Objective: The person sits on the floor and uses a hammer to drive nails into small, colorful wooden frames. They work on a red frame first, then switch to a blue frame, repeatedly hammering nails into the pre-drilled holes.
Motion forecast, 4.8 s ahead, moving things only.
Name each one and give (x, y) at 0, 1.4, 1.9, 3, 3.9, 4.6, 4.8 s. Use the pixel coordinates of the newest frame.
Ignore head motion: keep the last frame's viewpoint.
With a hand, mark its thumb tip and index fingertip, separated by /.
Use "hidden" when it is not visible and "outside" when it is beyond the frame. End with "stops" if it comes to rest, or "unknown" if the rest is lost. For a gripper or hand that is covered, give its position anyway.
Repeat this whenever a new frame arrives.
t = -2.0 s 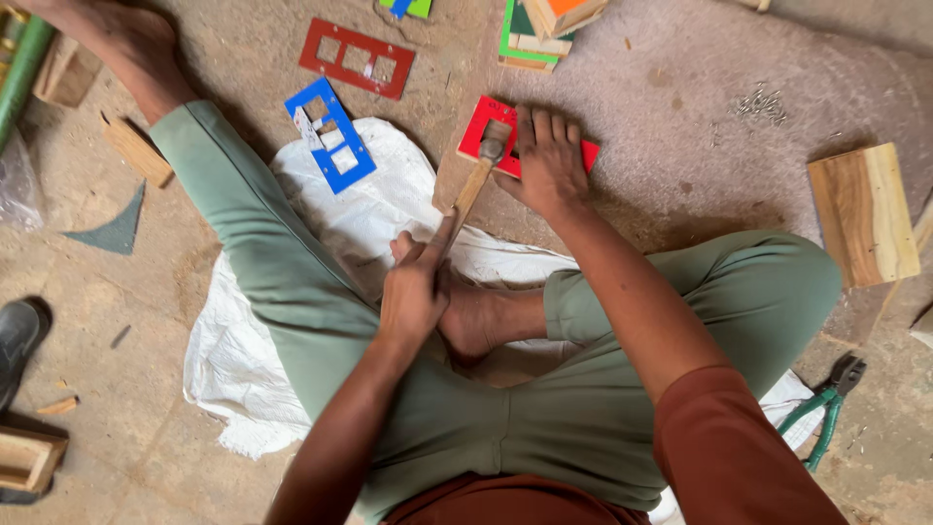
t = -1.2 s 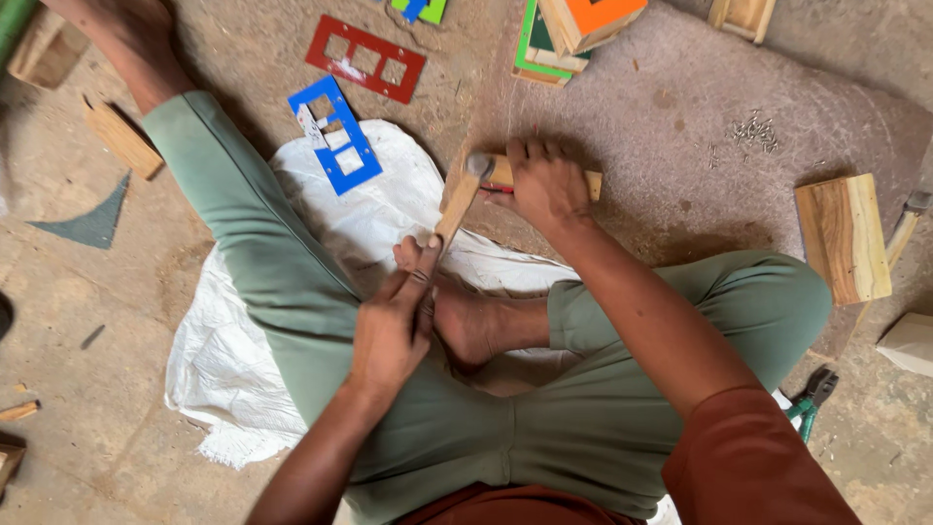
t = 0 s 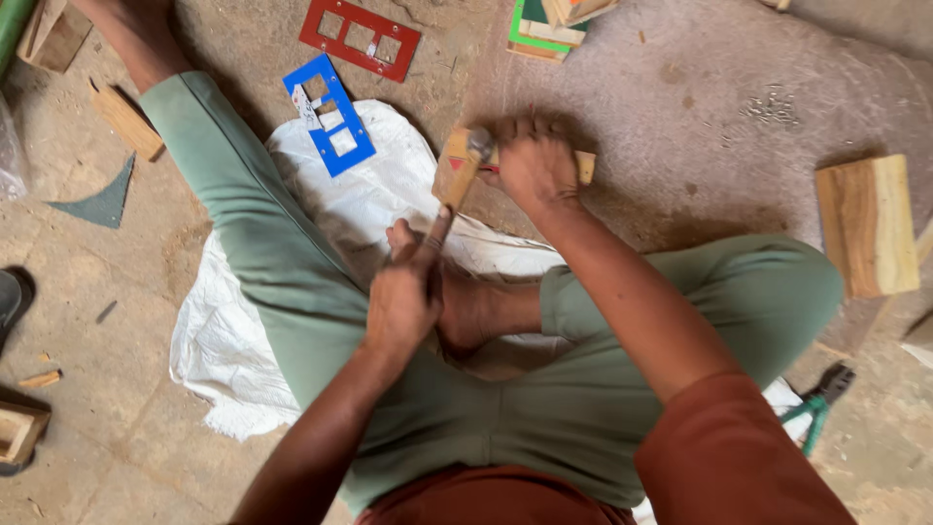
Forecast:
wooden-handled hammer: (458, 190) (461, 162) (401, 175) (515, 186) (481, 147) (397, 241) (406, 253)
wooden box with red faceplate: (518, 157) (489, 125) (492, 135) (491, 132) (495, 112) (521, 146) (519, 147)
left hand: (431, 267)/(444, 206) (439, 246)/(447, 187) (393, 257)/(385, 196) (476, 265)/(497, 209) (466, 231)/(462, 174) (413, 293)/(388, 244) (420, 296)/(394, 242)
right hand: (485, 178)/(509, 131) (499, 156)/(529, 113) (455, 170)/(485, 111) (536, 163)/(552, 120) (532, 153)/(560, 100) (540, 194)/(566, 122) (543, 198)/(562, 124)

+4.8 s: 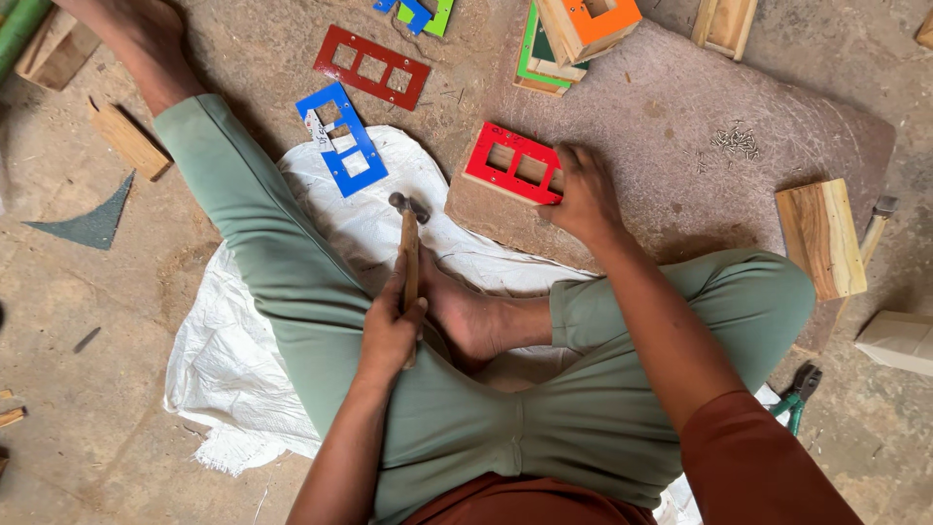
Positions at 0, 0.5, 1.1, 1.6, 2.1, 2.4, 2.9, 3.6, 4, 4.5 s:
wooden-handled hammer: (410, 260) (411, 256) (407, 239) (487, 150) (496, 117) (502, 113) (511, 104) (519, 193) (444, 262) (458, 260)
wooden box with red faceplate: (518, 163) (567, 151) (539, 121) (554, 124) (549, 123) (546, 123) (544, 123) (554, 115) (612, 113) (604, 71)
left hand: (423, 302)/(398, 250) (421, 304)/(400, 245) (418, 296)/(397, 238) (459, 239)/(460, 173) (459, 225)/(476, 155) (455, 218)/(476, 146) (465, 216)/(485, 144) (478, 271)/(497, 211) (443, 322)/(431, 268) (458, 305)/(450, 263)
right hand: (539, 211)/(558, 143) (575, 183)/(589, 110) (516, 142)/(547, 57) (593, 95)/(550, 60) (589, 101)/(546, 63) (586, 99)/(544, 63) (583, 102)/(545, 68) (593, 89)/(552, 59) (707, 113)/(698, 100) (560, 120)/(656, 30)

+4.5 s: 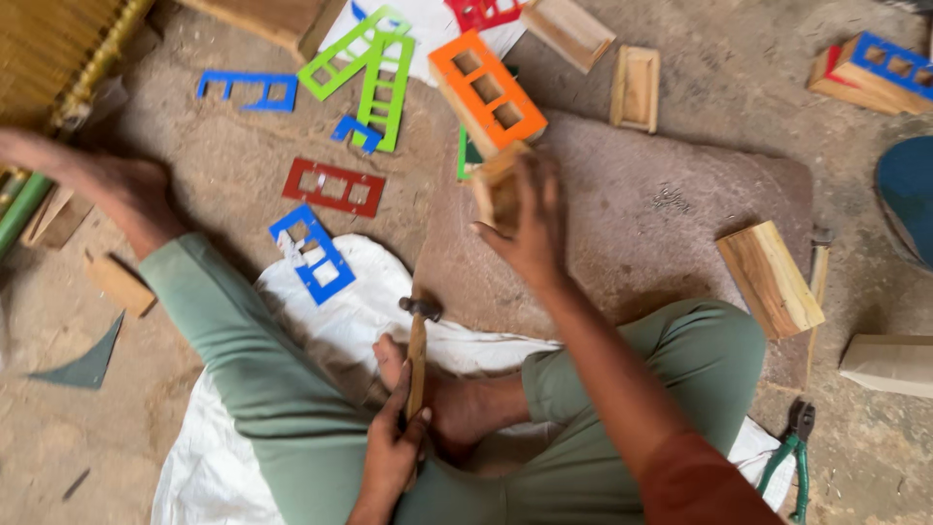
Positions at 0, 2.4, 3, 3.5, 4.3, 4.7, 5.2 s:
wooden-handled hammer: (417, 365) (390, 344) (404, 397) (444, 402) (442, 410) (435, 431) (433, 416)
wooden box with red faceplate: (503, 185) (534, 159) stops
blue faceplate with white label: (311, 254) (311, 254) (311, 254) (311, 254) (288, 251) (470, 266) (486, 273)
open wooden box: (569, 29) (564, 43) (530, 257) (485, 266) (485, 266) (465, 272) (487, 270)
open wooden box: (636, 88) (591, 22) (593, 139) stops
left hand: (424, 408)/(411, 369) (403, 326)/(381, 292) (427, 430)/(396, 375) (437, 442)/(414, 398) (413, 443)/(391, 389) (423, 378)/(391, 296) (436, 297)/(432, 232)
right hand: (475, 230)/(523, 157) (587, 68)/(607, 63) (570, 297)/(555, 288) (345, 307)/(335, 276) (314, 300)/(291, 234) (501, 305)/(479, 240) (530, 313)/(543, 241)

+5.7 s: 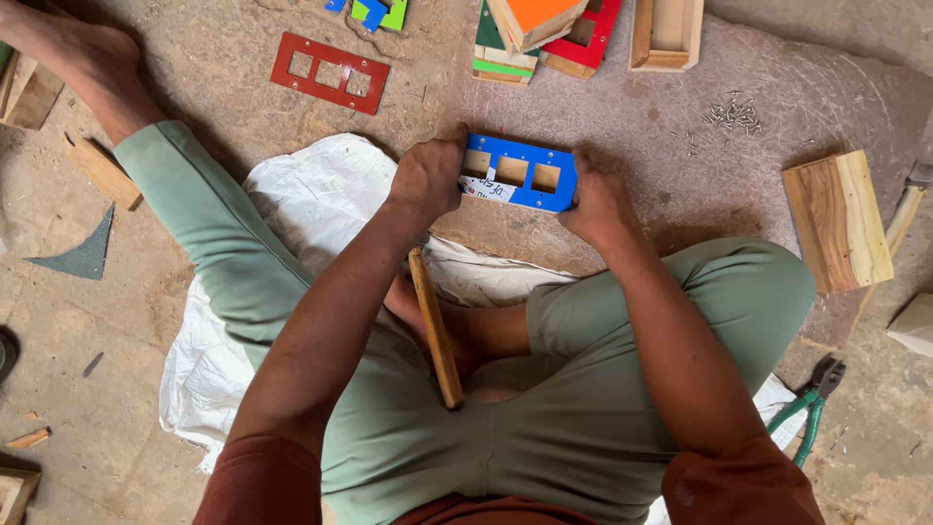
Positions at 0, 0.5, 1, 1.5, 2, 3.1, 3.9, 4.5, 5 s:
left hand: (446, 181)/(449, 159) (455, 178)/(457, 149) (459, 181)/(459, 138) (455, 181)/(448, 167) (450, 183)/(450, 170) (418, 216)/(406, 183) (398, 285)/(386, 254) (470, 304)/(479, 281) (476, 258)/(481, 229)
right hand: (562, 213)/(580, 147) (561, 221)/(579, 151) (560, 222)/(576, 152) (562, 221)/(581, 150) (576, 190)/(577, 189) (677, 167)/(676, 161) (707, 128)/(709, 124) (505, 278)/(502, 267) (471, 246)/(473, 232)

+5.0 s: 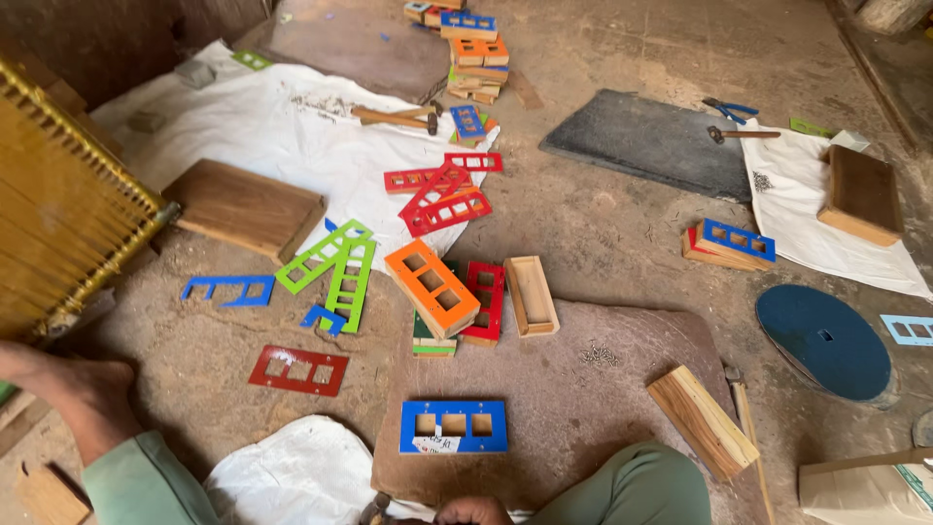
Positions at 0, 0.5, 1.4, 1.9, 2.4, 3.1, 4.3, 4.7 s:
wooden-handled hammer: (375, 510) (375, 510) (375, 510) (375, 510) (351, 524) (351, 520) (371, 411) (376, 395)
left hand: (446, 513)/(446, 483) (442, 522)/(432, 484) outside/(393, 486) outside/(357, 503) (401, 522)/(391, 486) outside/(365, 506) (402, 509)/(377, 465) (404, 477)/(386, 441)
right hand: (440, 506)/(440, 491) outside/(436, 514) (439, 522)/(434, 514) (434, 400)/(433, 393) (439, 400)/(440, 396) (433, 402)/(434, 399) stops

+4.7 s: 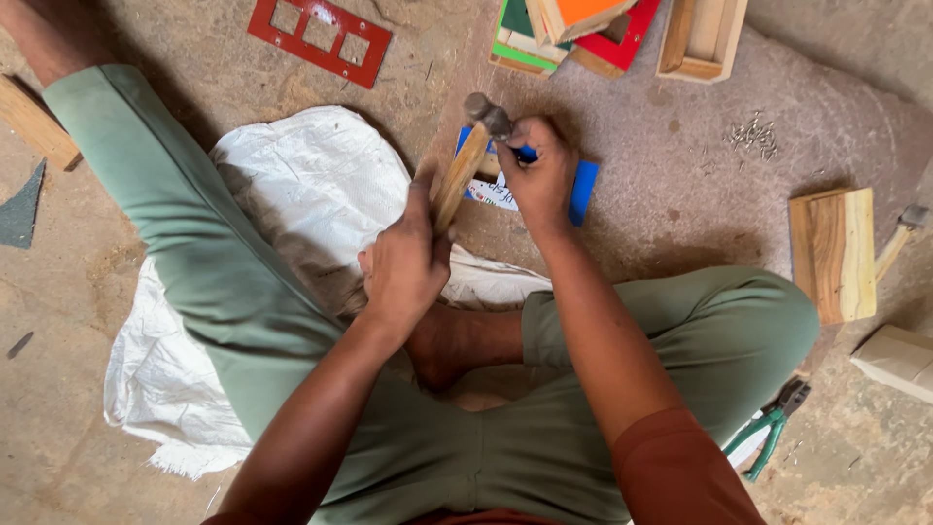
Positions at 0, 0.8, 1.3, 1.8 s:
left hand: (448, 232)/(433, 180) (441, 234)/(457, 168) stops

